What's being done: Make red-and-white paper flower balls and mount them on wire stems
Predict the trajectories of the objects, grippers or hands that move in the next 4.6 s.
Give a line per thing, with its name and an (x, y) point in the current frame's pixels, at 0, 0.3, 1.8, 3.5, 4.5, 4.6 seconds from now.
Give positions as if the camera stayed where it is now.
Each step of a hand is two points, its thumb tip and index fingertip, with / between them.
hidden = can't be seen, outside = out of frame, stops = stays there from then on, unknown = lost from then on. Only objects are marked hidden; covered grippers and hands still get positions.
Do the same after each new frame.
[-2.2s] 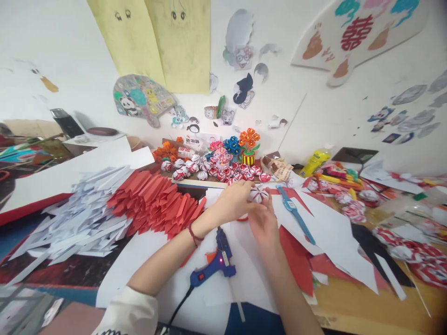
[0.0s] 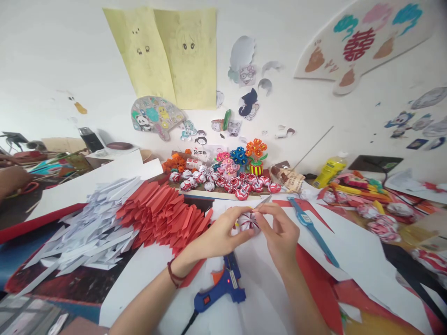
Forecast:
red-and-white paper flower ball on a wire stem: (248, 221) (248, 222) (247, 222) (249, 193) (259, 192) (258, 193)
left hand: (256, 233)/(257, 212) (256, 231)/(256, 212) (253, 229)/(252, 210) (261, 197)/(259, 180) (264, 201)/(265, 184) (262, 202)/(266, 184)

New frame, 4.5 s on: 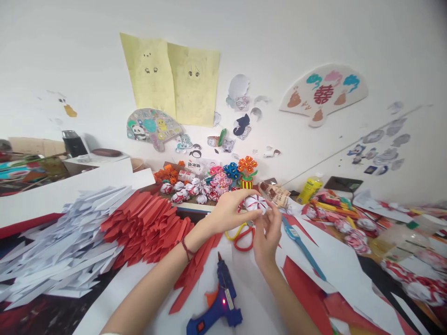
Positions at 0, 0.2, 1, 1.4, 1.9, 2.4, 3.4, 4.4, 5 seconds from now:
red-and-white paper flower ball on a wire stem: (256, 204) (254, 204) (253, 209) (252, 209) (253, 207) (243, 194) (239, 189) (233, 182) (234, 181)
left hand: (261, 211)/(261, 196) (260, 212)/(262, 196) (258, 213)/(260, 198) (259, 213)/(260, 198) (259, 215)/(258, 198) (251, 202)/(250, 185) (246, 198)/(248, 177) (239, 187)/(239, 172) (238, 186)/(238, 172)
right hand: (259, 215)/(268, 202) (259, 215)/(268, 201) (260, 220)/(261, 200) (259, 220)/(261, 200) (260, 218)/(268, 199) (269, 175)/(257, 168) (251, 179)/(242, 166) (247, 177)/(235, 180) (317, 164)/(322, 160)

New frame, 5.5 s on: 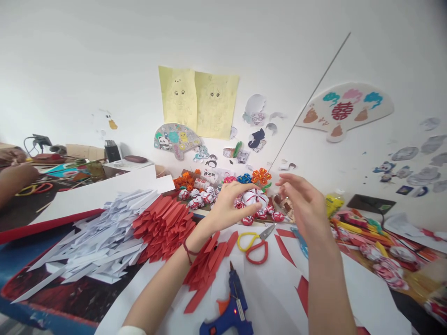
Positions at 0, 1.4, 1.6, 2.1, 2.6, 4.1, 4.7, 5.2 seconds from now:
left hand: (262, 206)/(261, 191) (268, 214)/(267, 195) (266, 212)/(265, 193) (264, 210)/(264, 191) (262, 208)/(263, 189) (266, 213)/(266, 194) (261, 208)/(260, 189) (260, 205)/(260, 184)
right hand: (286, 185)/(284, 177) (288, 194)/(286, 202) (294, 192)/(295, 209) (299, 211)/(297, 212) unknown

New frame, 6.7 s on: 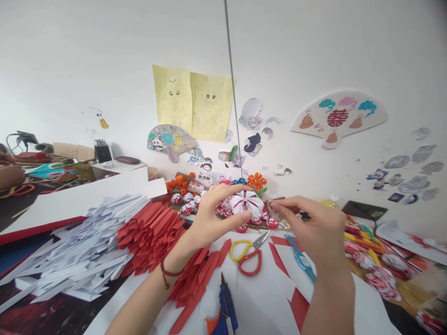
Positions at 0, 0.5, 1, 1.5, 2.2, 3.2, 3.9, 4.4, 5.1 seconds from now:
red-and-white paper flower ball on a wire stem: (246, 204) (233, 196) (244, 203) stops
left hand: (252, 214)/(252, 192) (236, 202)/(239, 184) (251, 212)/(248, 191) (255, 212)/(251, 192) stops
right hand: (277, 204)/(274, 208) (341, 196)/(341, 192) (303, 198)/(306, 177) (263, 207)/(259, 192) (267, 206)/(261, 204) (268, 204)/(261, 195) (269, 203)/(266, 205) (272, 207)/(268, 205) (318, 202)/(345, 178)

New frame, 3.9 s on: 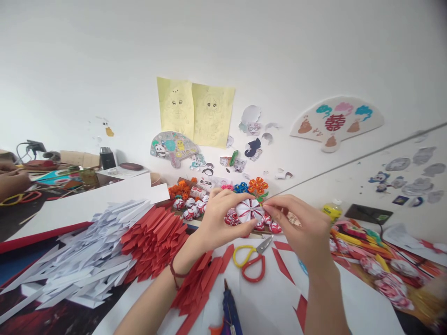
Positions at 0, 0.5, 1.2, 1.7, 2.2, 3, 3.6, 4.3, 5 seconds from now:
red-and-white paper flower ball on a wire stem: (249, 211) (249, 212) (247, 209) (253, 215) (257, 221) (260, 223) (258, 222) (256, 220) (254, 222)
left hand: (256, 220)/(255, 200) (257, 219)/(255, 200) (255, 217)/(253, 198) (260, 224)/(259, 204) (267, 232)/(266, 210) (268, 235)/(268, 212) (267, 234)/(267, 210) (265, 231)/(263, 209) (265, 234)/(263, 209)
right hand: (270, 206)/(267, 208) (273, 210)/(269, 208) (319, 205)/(344, 181) (284, 213)/(283, 196) (273, 216)/(271, 218) (276, 217)/(275, 218) (276, 215)/(273, 210) (283, 208)/(279, 204) (271, 215)/(267, 202)

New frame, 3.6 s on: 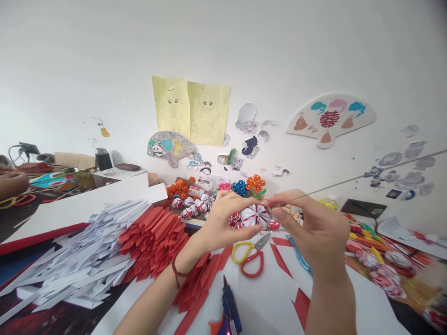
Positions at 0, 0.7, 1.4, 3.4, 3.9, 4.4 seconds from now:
red-and-white paper flower ball on a wire stem: (254, 216) (252, 215) (251, 217) (248, 207) stops
left hand: (263, 228)/(263, 205) (261, 225)/(259, 204) (261, 228)/(259, 204) (255, 215)/(254, 197) stops
right hand: (271, 208)/(268, 204) (278, 201)/(274, 198) (267, 209)/(262, 197) unknown

